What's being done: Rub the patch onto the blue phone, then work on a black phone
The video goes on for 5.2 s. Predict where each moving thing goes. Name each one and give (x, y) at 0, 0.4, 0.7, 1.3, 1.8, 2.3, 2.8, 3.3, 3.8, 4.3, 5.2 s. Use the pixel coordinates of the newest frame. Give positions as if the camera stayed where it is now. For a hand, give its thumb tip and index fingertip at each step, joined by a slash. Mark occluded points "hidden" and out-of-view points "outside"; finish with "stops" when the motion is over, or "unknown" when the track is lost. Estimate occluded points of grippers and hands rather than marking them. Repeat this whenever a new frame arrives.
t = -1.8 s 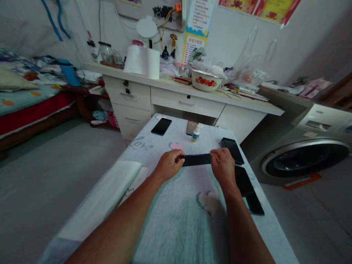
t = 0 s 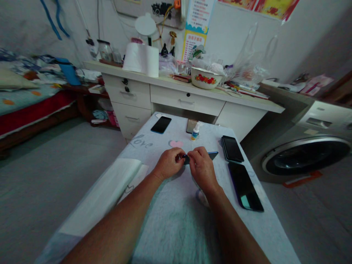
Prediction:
left hand: (183, 160)/(185, 159) (182, 160)/(185, 159) (182, 159)/(184, 157) (180, 158)/(182, 156) (181, 156)/(184, 155) (181, 155)/(184, 155) (181, 155)/(185, 155) (181, 155)/(185, 155) (181, 155)/(185, 155) (180, 152)/(184, 152) (178, 152)/(182, 151)
right hand: (192, 157)/(186, 156) (192, 157)/(186, 156) (205, 155)/(199, 152) (218, 151)/(215, 151) (218, 152)/(216, 151) (216, 160)/(212, 161) (218, 152)/(216, 151) (216, 155)/(214, 154) (216, 159)/(211, 161) (214, 159)/(210, 161) (213, 159)/(209, 158)

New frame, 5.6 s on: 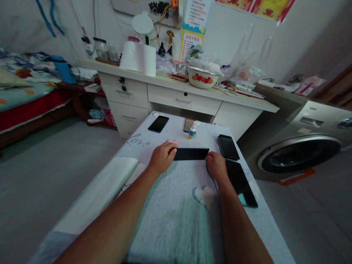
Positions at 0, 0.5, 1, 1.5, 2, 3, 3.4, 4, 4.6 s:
left hand: (175, 150)/(179, 150) (175, 150)/(179, 150) (176, 151)/(180, 152) (179, 153)/(182, 153) (179, 153)/(183, 153) (178, 157)/(183, 155) stops
right hand: (210, 158)/(206, 159) (212, 150)/(210, 149) (211, 150)/(206, 149) (212, 149)/(208, 147) (202, 152)/(196, 150) (208, 151)/(203, 150) (203, 153)/(197, 151) (188, 155)/(182, 155) (183, 156)/(178, 156)

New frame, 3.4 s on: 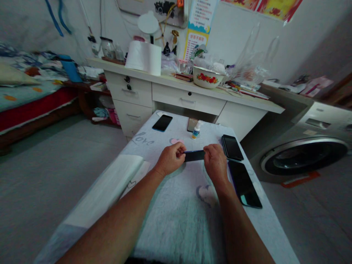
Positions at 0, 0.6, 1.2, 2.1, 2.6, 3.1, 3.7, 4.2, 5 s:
right hand: (208, 152)/(202, 150) (193, 154)/(187, 154) (189, 155)/(184, 154) (215, 150)/(209, 150) (219, 150)/(214, 149) (209, 152)/(203, 150) (197, 153)/(191, 152) (190, 154)/(185, 153) (194, 153)/(189, 152)

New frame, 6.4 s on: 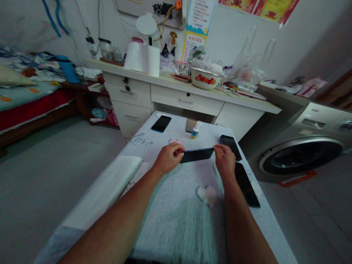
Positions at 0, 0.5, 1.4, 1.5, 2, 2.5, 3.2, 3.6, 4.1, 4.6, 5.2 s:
blue smartphone with black screen: (196, 155) (196, 154) (194, 154) (193, 154) (192, 153) (192, 153) (193, 153) (194, 153) (199, 145) (195, 145) (197, 147)
left hand: (181, 155)/(185, 154) (181, 154)/(184, 153) (180, 152)/(183, 151) (181, 151)/(182, 150) (179, 148)/(182, 146) (180, 147)/(183, 145) (181, 148)/(184, 144) (183, 148)/(183, 143) (185, 153)/(185, 146) (186, 160)/(183, 163) (183, 154)/(183, 157)
right hand: (217, 149)/(215, 147) (215, 153)/(212, 151) (213, 156)/(208, 155) (213, 156)/(208, 155) (211, 151)/(208, 149) (206, 150)/(203, 146) (204, 152)/(199, 148) (205, 152)/(200, 150) (208, 150)/(207, 148) (200, 153)/(202, 154) (215, 147)/(216, 141)

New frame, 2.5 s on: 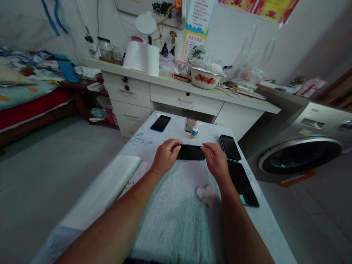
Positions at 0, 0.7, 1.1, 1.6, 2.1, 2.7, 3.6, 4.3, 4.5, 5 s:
blue smartphone with black screen: (191, 153) (192, 153) (193, 153) (199, 144) (195, 145) (197, 147) (191, 151) (195, 154) stops
left hand: (179, 147)/(182, 145) (180, 148)/(183, 144) (182, 148)/(182, 142) (184, 153)/(185, 146) (186, 160)/(182, 163) (183, 154)/(182, 156) (178, 150)/(179, 149) (182, 153)/(184, 153) (183, 154)/(185, 154) (182, 157)/(184, 154)
right hand: (205, 149)/(202, 146) (203, 152)/(198, 148) (205, 152)/(200, 150) (207, 150)/(206, 148) (199, 153)/(202, 154) (215, 146)/(215, 141) (215, 150)/(214, 150) (210, 148)/(205, 148) (203, 149)/(199, 148) (204, 149)/(199, 147)

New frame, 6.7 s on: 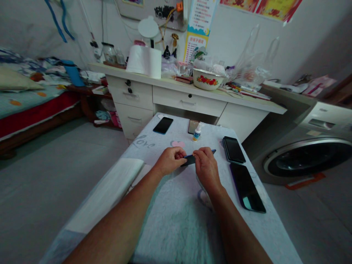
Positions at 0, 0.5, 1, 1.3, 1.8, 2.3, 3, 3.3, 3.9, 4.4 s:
right hand: (197, 156)/(191, 154) (191, 158)/(185, 156) (194, 157)/(188, 155) (193, 157)/(188, 155) (195, 157)/(189, 155) (199, 156)/(192, 154) (216, 151)/(211, 149) (219, 151)/(215, 149) (216, 157)/(211, 157) (218, 152)/(215, 151)

